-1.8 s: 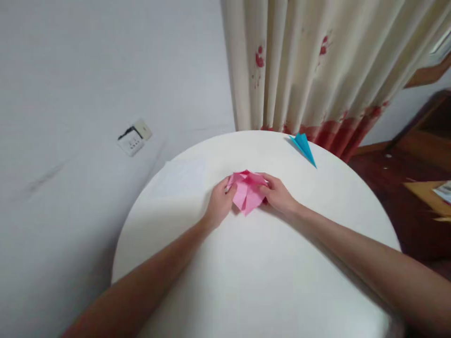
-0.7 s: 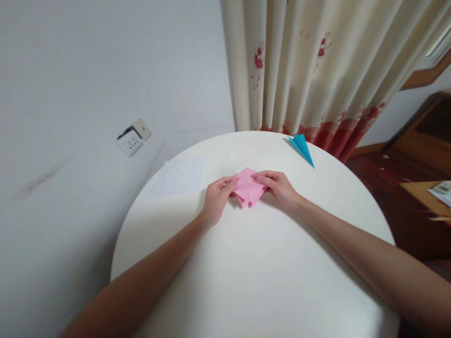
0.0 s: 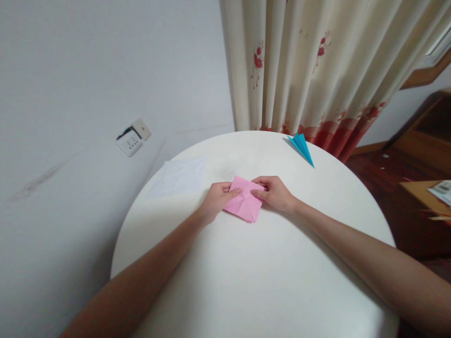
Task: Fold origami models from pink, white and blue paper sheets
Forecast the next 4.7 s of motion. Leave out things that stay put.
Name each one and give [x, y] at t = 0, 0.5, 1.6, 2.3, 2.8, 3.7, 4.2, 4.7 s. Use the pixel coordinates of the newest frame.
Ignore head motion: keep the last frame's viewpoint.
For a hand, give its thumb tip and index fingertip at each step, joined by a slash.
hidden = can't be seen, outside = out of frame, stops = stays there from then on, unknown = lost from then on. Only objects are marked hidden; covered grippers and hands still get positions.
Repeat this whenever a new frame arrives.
pink origami paper: [245, 199] [250, 218] [249, 212] [239, 201] [246, 211] [249, 218] [252, 218] [254, 216]
left hand: [245, 189]/[244, 188] [253, 204]/[249, 210] [244, 188]/[243, 199] [233, 179]/[232, 189] [243, 186]/[242, 196] [251, 194]/[247, 203] stops
right hand: [252, 192]/[248, 189] [247, 193]/[251, 199] [248, 191]/[255, 200] [256, 186]/[261, 196] [254, 182]/[256, 193] [250, 194]/[254, 198] [251, 191]/[253, 196] [253, 189]/[256, 194]

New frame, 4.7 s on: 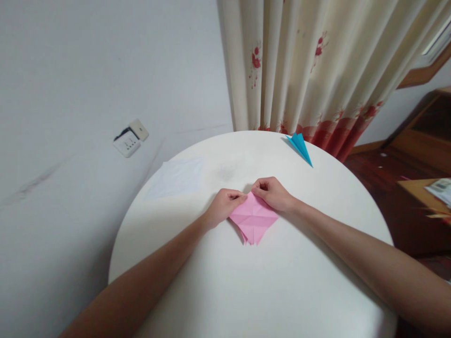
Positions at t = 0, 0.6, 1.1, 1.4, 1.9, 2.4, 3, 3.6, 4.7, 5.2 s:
pink origami paper: [253, 217] [261, 205] [265, 201] [265, 201] [259, 200] [260, 201] [258, 208] [251, 219] [248, 212] [249, 210]
left hand: [249, 197]/[245, 207] [247, 197]/[243, 208] [246, 197]/[245, 207] [246, 196]/[245, 206] [249, 196]/[249, 199] [248, 196]/[247, 203] [250, 199]/[249, 204] [249, 197]/[246, 206] [246, 190]/[245, 198] [244, 190]/[245, 196]
right hand: [252, 190]/[255, 195] [258, 181]/[261, 187] [262, 177]/[265, 182] [262, 178]/[265, 182] [261, 177]/[263, 182] [260, 177]/[263, 182] [255, 183]/[257, 188] [248, 195]/[251, 198] stops

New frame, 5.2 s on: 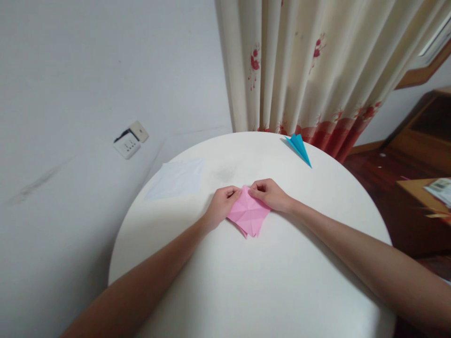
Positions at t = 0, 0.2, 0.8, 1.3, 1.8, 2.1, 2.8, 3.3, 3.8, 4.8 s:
pink origami paper: [249, 211] [250, 208] [252, 200] [249, 198] [250, 192] [252, 192] [249, 188] stops
left hand: [244, 191]/[245, 197] [245, 192]/[245, 197] [245, 192]/[245, 193] [242, 189]/[239, 182] [246, 192]/[241, 179] [250, 196]/[249, 192] [246, 192]/[243, 183] [244, 189]/[241, 181] [239, 187]/[239, 182] [236, 184]/[238, 181]
right hand: [248, 192]/[252, 198] [250, 189]/[253, 195] [253, 182]/[257, 189] [252, 184]/[252, 187] [256, 179]/[256, 180] [257, 178]/[257, 178] [256, 182]/[254, 175] [256, 182]/[253, 180] [259, 181]/[253, 181] [258, 174]/[250, 179]

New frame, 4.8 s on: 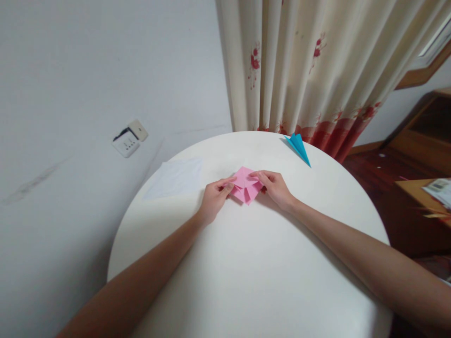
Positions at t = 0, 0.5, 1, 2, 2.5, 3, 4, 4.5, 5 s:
pink origami paper: [245, 185] [244, 187] [244, 188] [250, 202] [252, 208] [252, 208] [252, 201] stops
left hand: [235, 182]/[237, 179] [229, 179]/[233, 190] [235, 181]/[236, 184] [244, 190]/[243, 193] [246, 196]/[244, 205] stops
right hand: [256, 173]/[249, 178] [256, 174]/[255, 187] [255, 178]/[251, 175] [248, 191]/[251, 192] [247, 195]/[252, 198] [248, 188]/[253, 196] [251, 180]/[253, 190] [247, 201]/[251, 201] [246, 199]/[250, 202]

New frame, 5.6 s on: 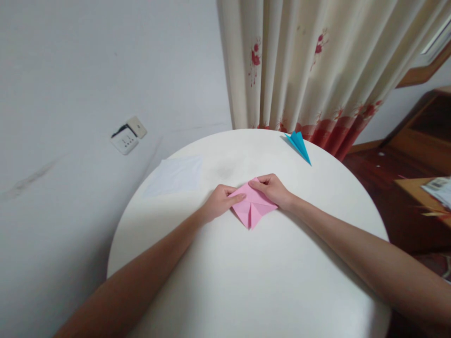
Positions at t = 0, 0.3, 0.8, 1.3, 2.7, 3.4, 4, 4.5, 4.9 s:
pink origami paper: [252, 203] [252, 204] [250, 200] [249, 202] [251, 203] [249, 196] [252, 189] [252, 189] [246, 184]
left hand: [247, 196]/[240, 206] [246, 197]/[239, 207] [246, 194]/[241, 203] [246, 194]/[241, 202] [247, 197]/[240, 205] [245, 191]/[243, 198] [239, 182]/[235, 194] [242, 188]/[241, 180] [239, 186]/[235, 175]
right hand: [249, 184]/[251, 193] [252, 178]/[254, 183] [246, 192]/[248, 193] [249, 200]/[252, 201] [250, 180]/[255, 188] [247, 194]/[252, 197] [251, 187]/[254, 191] [252, 186]/[254, 190] [252, 182]/[253, 164]

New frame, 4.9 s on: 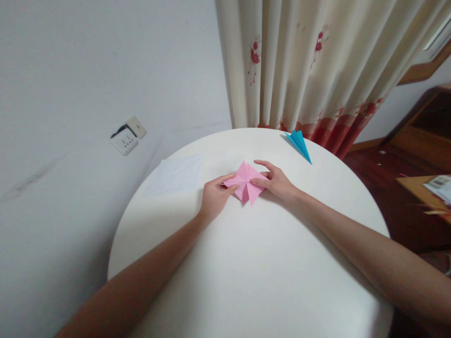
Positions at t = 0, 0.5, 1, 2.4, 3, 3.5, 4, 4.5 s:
pink origami paper: [246, 183] [246, 180] [250, 187] [242, 184] [238, 192] [237, 196] [236, 200] [237, 194]
left hand: [239, 185]/[236, 174] [240, 184]/[237, 179] [244, 187]/[245, 190] [239, 182]/[241, 185] [236, 178]/[245, 181] [236, 179]/[243, 177] [232, 177]/[240, 174] [235, 178]/[247, 177]
right hand: [253, 181]/[253, 163] [254, 181]/[250, 175] [252, 180]/[255, 183] [249, 176]/[253, 194] [244, 191]/[251, 204] [244, 196]/[251, 208] [244, 199]/[250, 210] [246, 195]/[251, 206]

